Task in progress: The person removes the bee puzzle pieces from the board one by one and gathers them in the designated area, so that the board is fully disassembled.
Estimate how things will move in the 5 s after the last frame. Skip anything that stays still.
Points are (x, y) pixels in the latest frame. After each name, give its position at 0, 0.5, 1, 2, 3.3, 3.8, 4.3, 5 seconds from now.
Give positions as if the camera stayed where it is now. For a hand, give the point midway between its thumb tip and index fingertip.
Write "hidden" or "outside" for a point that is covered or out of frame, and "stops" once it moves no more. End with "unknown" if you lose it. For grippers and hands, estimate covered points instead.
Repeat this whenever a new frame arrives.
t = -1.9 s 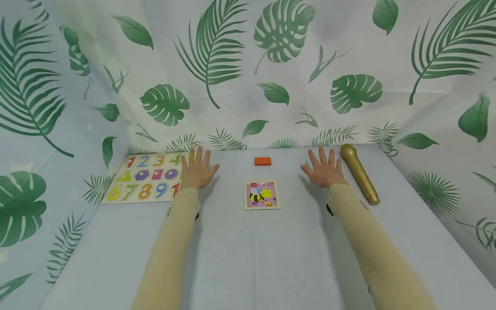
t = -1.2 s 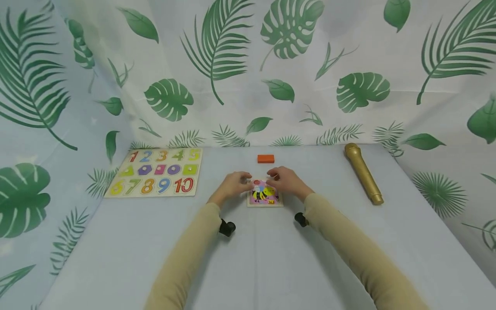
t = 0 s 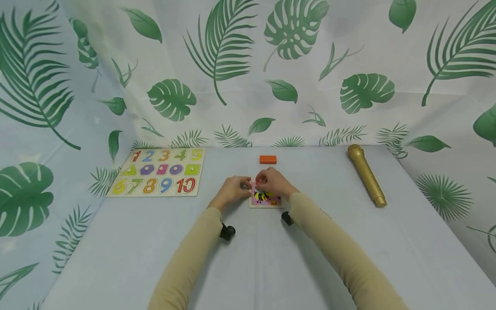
pink corner puzzle piece with red flower: (255, 184) (255, 184) (255, 184) (255, 183) (291, 172) stops
right hand: (265, 184) (264, 184) (264, 183) (263, 182) (299, 171) (299, 171) (299, 171) (275, 180)

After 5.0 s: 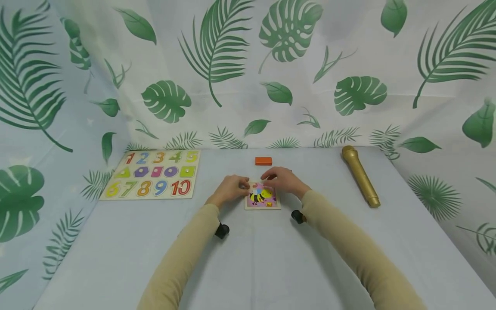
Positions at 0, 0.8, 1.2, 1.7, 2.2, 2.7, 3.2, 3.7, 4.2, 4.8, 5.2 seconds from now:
pink edge puzzle piece with wing tip: (261, 185) (258, 186) (257, 186) (258, 185) (258, 185) (259, 185) (259, 185) (259, 185) (259, 185) (258, 185) (276, 175)
right hand: (271, 181) (262, 186) (262, 186) (261, 186) (262, 186) (265, 186) (265, 186) (265, 187) (264, 186) (265, 186) (284, 175)

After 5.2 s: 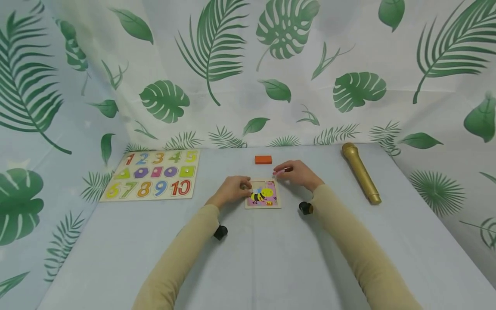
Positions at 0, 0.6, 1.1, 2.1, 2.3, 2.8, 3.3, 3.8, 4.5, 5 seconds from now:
pink edge puzzle piece with wing tip: (276, 174) (300, 172) stops
right hand: (284, 173) (308, 170) (307, 170) (306, 170) (301, 168) (276, 185) stops

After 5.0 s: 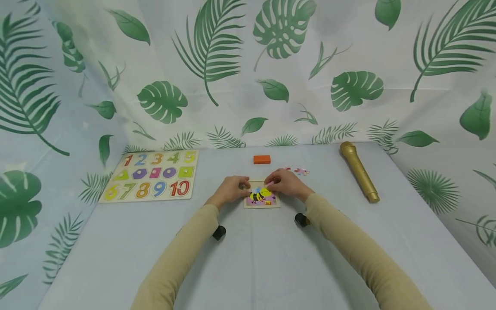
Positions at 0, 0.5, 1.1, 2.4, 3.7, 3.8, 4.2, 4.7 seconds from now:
pink corner puzzle piece with bee antennae: (269, 183) (272, 181) (308, 171) (317, 172) stops
right hand: (274, 185) (277, 181) (313, 170) (325, 172) (323, 167) (320, 167) (285, 177) (263, 189)

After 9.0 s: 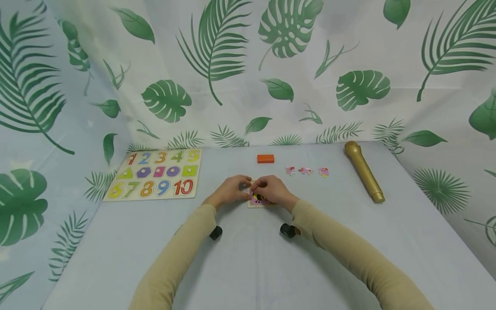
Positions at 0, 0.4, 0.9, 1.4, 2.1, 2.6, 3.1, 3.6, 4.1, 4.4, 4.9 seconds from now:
puzzle piece with striped bee tail: (254, 191) (255, 190) (260, 188) (293, 177) (291, 179) stops
right hand: (261, 190) (261, 189) (266, 187) (300, 176) (297, 179) (298, 180) (297, 181) (298, 183) (292, 180) (278, 187) (271, 191)

